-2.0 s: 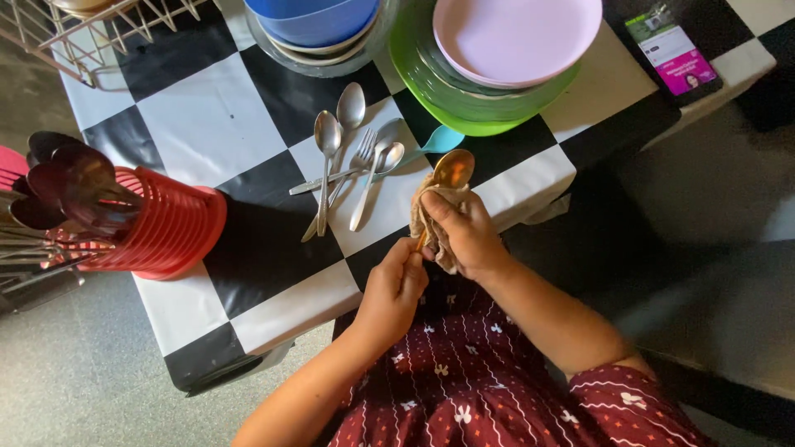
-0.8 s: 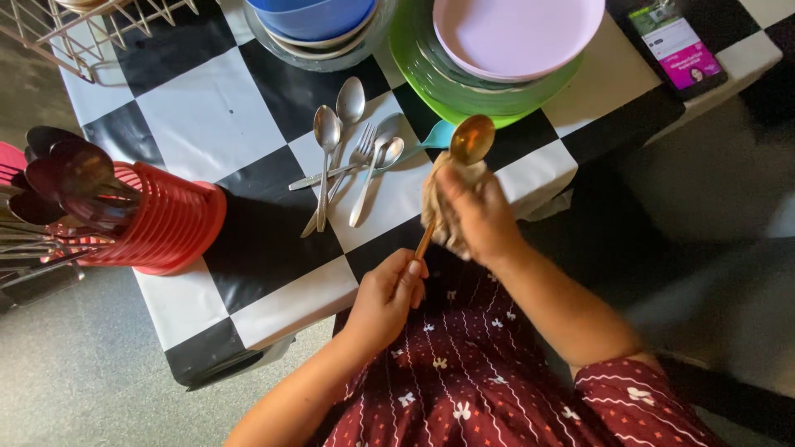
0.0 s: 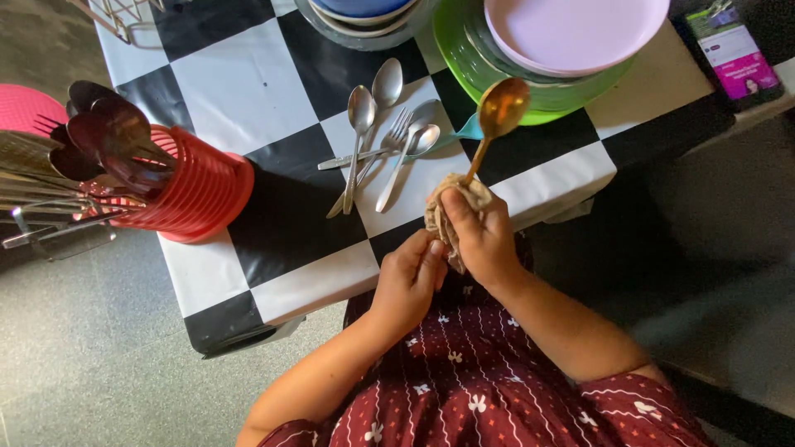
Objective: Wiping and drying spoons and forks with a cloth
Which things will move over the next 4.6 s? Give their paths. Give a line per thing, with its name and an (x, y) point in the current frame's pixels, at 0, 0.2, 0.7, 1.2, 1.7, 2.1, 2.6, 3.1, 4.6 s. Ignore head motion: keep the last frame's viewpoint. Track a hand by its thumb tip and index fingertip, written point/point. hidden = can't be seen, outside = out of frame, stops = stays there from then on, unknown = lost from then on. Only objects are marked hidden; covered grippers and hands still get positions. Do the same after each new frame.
beige cloth: (450, 211) (459, 210) (455, 207) (430, 251) (433, 271) (423, 265) (430, 273) (455, 280) (478, 268)
gold spoon: (482, 151) (495, 148) (492, 140) (424, 163) (418, 164) (386, 154) (400, 157) (155, 109) (109, 131)
left hand: (440, 246)/(443, 261) (447, 247)/(451, 259) (441, 231)/(442, 237) (428, 166)/(449, 176) (424, 166)/(444, 171) (394, 150)/(417, 158) (403, 153)/(429, 159) (162, 93)/(150, 55) (146, 143)/(93, 117)
right hand: (456, 190)/(439, 202) (463, 188)/(448, 197) (458, 188)/(444, 197) (419, 240)/(420, 251) (419, 247)/(426, 269) (409, 243)/(415, 269) (416, 246)/(421, 271) (447, 259)/(448, 282) (470, 248)/(463, 252)

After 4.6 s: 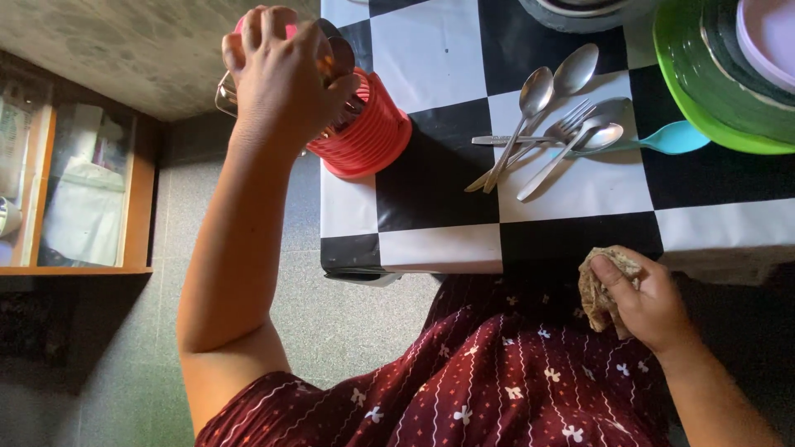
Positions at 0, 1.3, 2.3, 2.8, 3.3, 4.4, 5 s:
beige cloth: (601, 288) (598, 288) (603, 291) (662, 239) (665, 177) (694, 199) (677, 195)
steel tablespoon: (518, 125) (518, 125) (517, 121) (508, 124) (628, 202) (609, 225) (601, 223)
left hand: (346, 84)/(319, 55) (336, 60)/(364, 16) (521, 141)/(498, 132) (519, 147)/(509, 138) (603, 228)/(602, 218) (603, 235)/(609, 227) (597, 235)/(600, 229)
right hand: (599, 263)/(588, 266) (592, 261)/(581, 271) (599, 264)/(591, 274) (693, 218)/(657, 219) (633, 189)/(647, 154) (676, 177)/(689, 166) (660, 178)/(663, 174)

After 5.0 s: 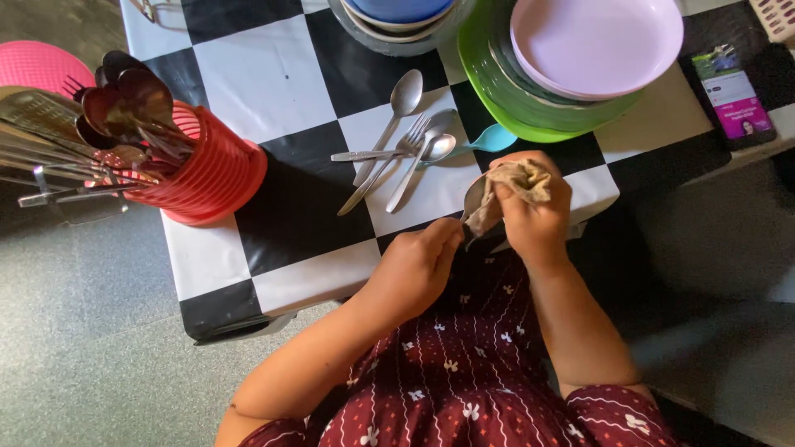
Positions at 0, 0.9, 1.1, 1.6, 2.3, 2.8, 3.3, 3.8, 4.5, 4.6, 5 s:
beige cloth: (509, 190) (608, 148) (504, 191) (532, 182) (508, 184) (457, 216) (456, 245) (465, 217) (455, 258) (443, 272) (467, 265)
steel tablespoon: (460, 226) (451, 213) (474, 207) (521, 181) (504, 158) (446, 172) (439, 158) (453, 178) (418, 165) (355, 122) (41, 31)
left hand: (459, 239)/(460, 232) (451, 235)/(453, 231) (466, 232)/(469, 224) (470, 242)/(465, 261) (472, 234)/(471, 252) (446, 147)/(457, 136) (436, 115)/(453, 117) (449, 147)/(467, 141) (400, 117)/(420, 110) (319, 85)/(341, 74) outside
right hand: (495, 177)/(496, 174) (616, 142)/(605, 126) (513, 191)/(493, 162) (525, 169)/(506, 168) (498, 173)/(481, 181) (448, 215)/(439, 209) (442, 241)/(434, 238) (449, 216)/(442, 212) (438, 259)/(430, 254) (433, 268)/(427, 266) (457, 261)/(447, 260)

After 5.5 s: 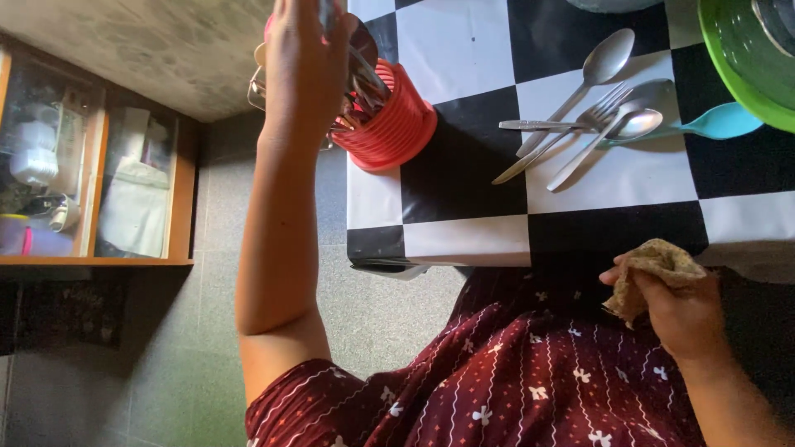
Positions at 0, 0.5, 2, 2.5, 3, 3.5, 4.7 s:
beige cloth: (648, 274) (651, 274) (685, 263) (661, 186) (706, 195) (713, 208) (700, 221)
steel tablespoon: (335, 37) (357, 60) hidden hidden hidden hidden hidden
steel spoon with patterned handle: (581, 125) (581, 125) hidden (624, 190) (636, 216) (647, 227) (657, 233)
left hand: (342, 9)/outside (380, 67)/(352, 35) (517, 136)/(516, 117) (593, 229)/(604, 212) (610, 242)/(623, 229) (614, 251)/(634, 239) (632, 253)/(648, 244)
right hand: (633, 264)/(622, 260) (637, 266)/(625, 259) (673, 264)/(667, 244) (643, 178)/(672, 142) (695, 166)/(697, 164) (698, 178)/(702, 172) (710, 189)/(695, 187)

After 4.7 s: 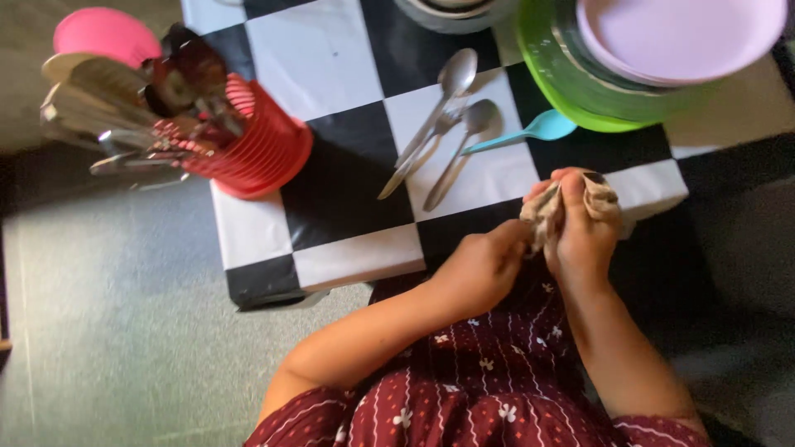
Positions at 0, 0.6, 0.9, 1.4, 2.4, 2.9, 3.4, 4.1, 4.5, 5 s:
beige cloth: (565, 207) (597, 193) (563, 194) (557, 195) (549, 204) (534, 217) (548, 217) (488, 262) (491, 268) (476, 274)
steel spoon with patterned handle: (537, 223) (533, 222) (524, 215) (531, 210) (540, 201) (557, 186) (570, 178) (495, 207) (493, 204) (473, 195)
left hand: (520, 244)/(531, 234) (516, 246)/(530, 238) (512, 245)/(524, 227) (515, 241)/(521, 237) (516, 239)/(517, 236) (504, 240)/(514, 244) (521, 248)/(520, 249) (509, 161)/(507, 160) (502, 154)/(498, 154) (486, 144)/(483, 137)
right hand: (568, 179)/(557, 179) (578, 161)/(577, 159) (552, 193)/(562, 167) (565, 178)/(559, 171) (564, 179)/(540, 183) (544, 197)/(520, 196) (572, 190)/(538, 197) (482, 242)/(475, 244) (482, 245)/(477, 249) (465, 250)/(460, 252)

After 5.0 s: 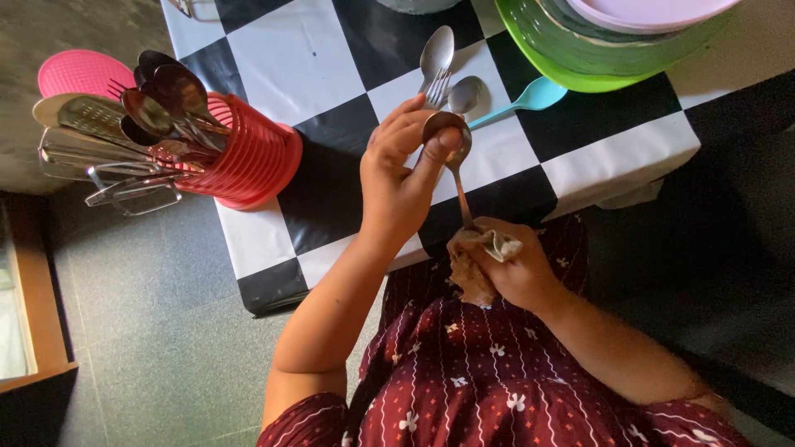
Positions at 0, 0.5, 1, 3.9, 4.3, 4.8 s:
beige cloth: (479, 264) (499, 269) (499, 262) (640, 387) (700, 375) (567, 201)
steel spoon with patterned handle: (460, 186) (475, 194) (89, 59) (167, 112) hidden hidden
left hand: (457, 134)/(455, 127) (445, 147)/(448, 135) outside (126, 71)/(111, 68) (176, 69)/(148, 75) (417, 144)/(407, 134)
right hand: (464, 242)/(460, 244) (494, 247)/(475, 254) (489, 243)/(485, 243) (726, 373)/(735, 380) (715, 352)/(692, 355) (582, 166)/(553, 167)

